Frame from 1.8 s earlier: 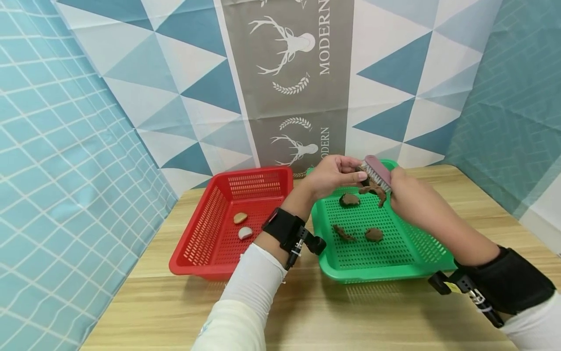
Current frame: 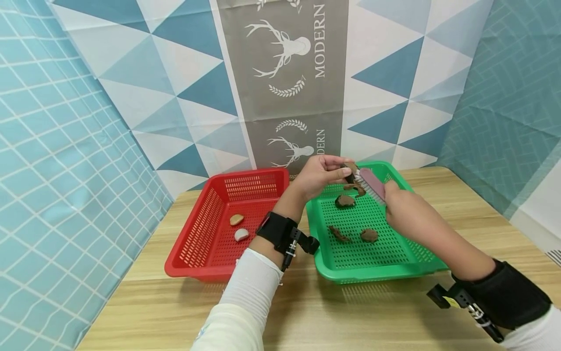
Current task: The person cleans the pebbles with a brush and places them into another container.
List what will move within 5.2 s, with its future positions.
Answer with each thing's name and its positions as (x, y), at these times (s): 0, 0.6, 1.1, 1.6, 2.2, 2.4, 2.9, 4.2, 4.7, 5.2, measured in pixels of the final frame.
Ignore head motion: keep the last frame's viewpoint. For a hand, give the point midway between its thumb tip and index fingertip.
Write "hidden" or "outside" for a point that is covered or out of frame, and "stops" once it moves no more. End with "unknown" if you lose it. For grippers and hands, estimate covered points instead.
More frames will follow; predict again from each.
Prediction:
pink scrub brush with white bristles: (373, 185) (379, 187) (367, 182) (371, 183) (368, 182) (373, 179) (374, 187) (377, 194) (374, 200) (376, 206)
black oblong pebble: (352, 174) (353, 173) (355, 185) (351, 175) (346, 174) (349, 174) (334, 155) (343, 161) (288, 166) (257, 194)
left hand: (348, 167) (349, 168) (353, 176) (348, 169) (344, 170) (345, 170) (323, 148) (331, 152) (277, 162) (252, 193)
right hand: (388, 201) (393, 202) (386, 196) (390, 201) (385, 199) (390, 194) (390, 201) (388, 208) (386, 214) (388, 219)

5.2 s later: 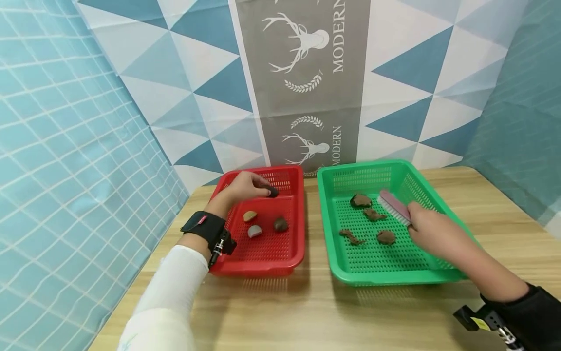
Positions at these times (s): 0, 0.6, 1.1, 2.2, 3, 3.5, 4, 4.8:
pink scrub brush with white bristles: (395, 207) (402, 201) (406, 204) (409, 199) (406, 198) (408, 194) (406, 183) (394, 183)
black oblong pebble: (271, 191) (268, 213) (266, 216) stops
dark pebble with a tan stripe: (360, 201) (360, 201) (360, 201) (360, 201) (365, 192) (368, 187) (377, 175) (381, 191)
left hand: (265, 190) (261, 216) (259, 219) (366, 181) (366, 205) (367, 190) (380, 179) (381, 198)
right hand: (408, 221) (413, 217) (418, 217) (418, 214) (415, 215) (416, 211) (416, 200) (412, 201)

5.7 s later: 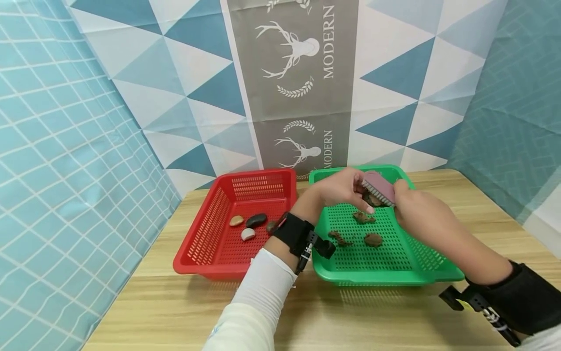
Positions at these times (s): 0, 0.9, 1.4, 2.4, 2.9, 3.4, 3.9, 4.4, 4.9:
pink scrub brush with white bristles: (380, 187) (374, 190) (391, 193) (390, 193) (384, 184) (387, 180) (388, 198) (395, 200) (395, 206)
dark pebble with a tan stripe: (371, 197) (358, 188) (358, 183) (354, 174) (361, 182) (358, 174) (353, 170) (338, 169) (288, 171)
left hand: (373, 202) (375, 198) (360, 185) (353, 176) (361, 182) (358, 174) (352, 171) (337, 170) (289, 173)
right hand: (399, 203) (395, 205) (410, 210) (408, 210) (405, 202) (411, 199) (409, 210) (406, 214) (408, 220)

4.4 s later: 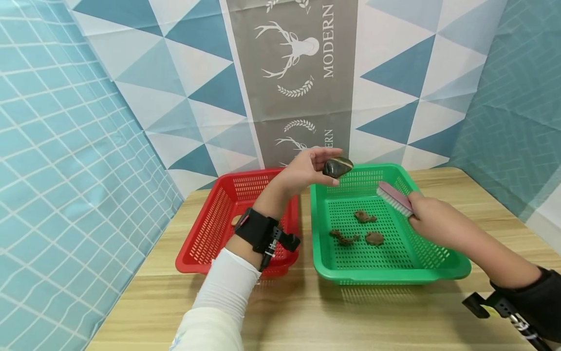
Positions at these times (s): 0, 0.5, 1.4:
pink scrub brush with white bristles: (395, 199) (396, 205) (406, 208)
dark pebble with a tan stripe: (337, 168) (288, 170) hidden
left hand: (337, 169) (289, 172) (223, 234)
right hand: (406, 213) (408, 218) (419, 225)

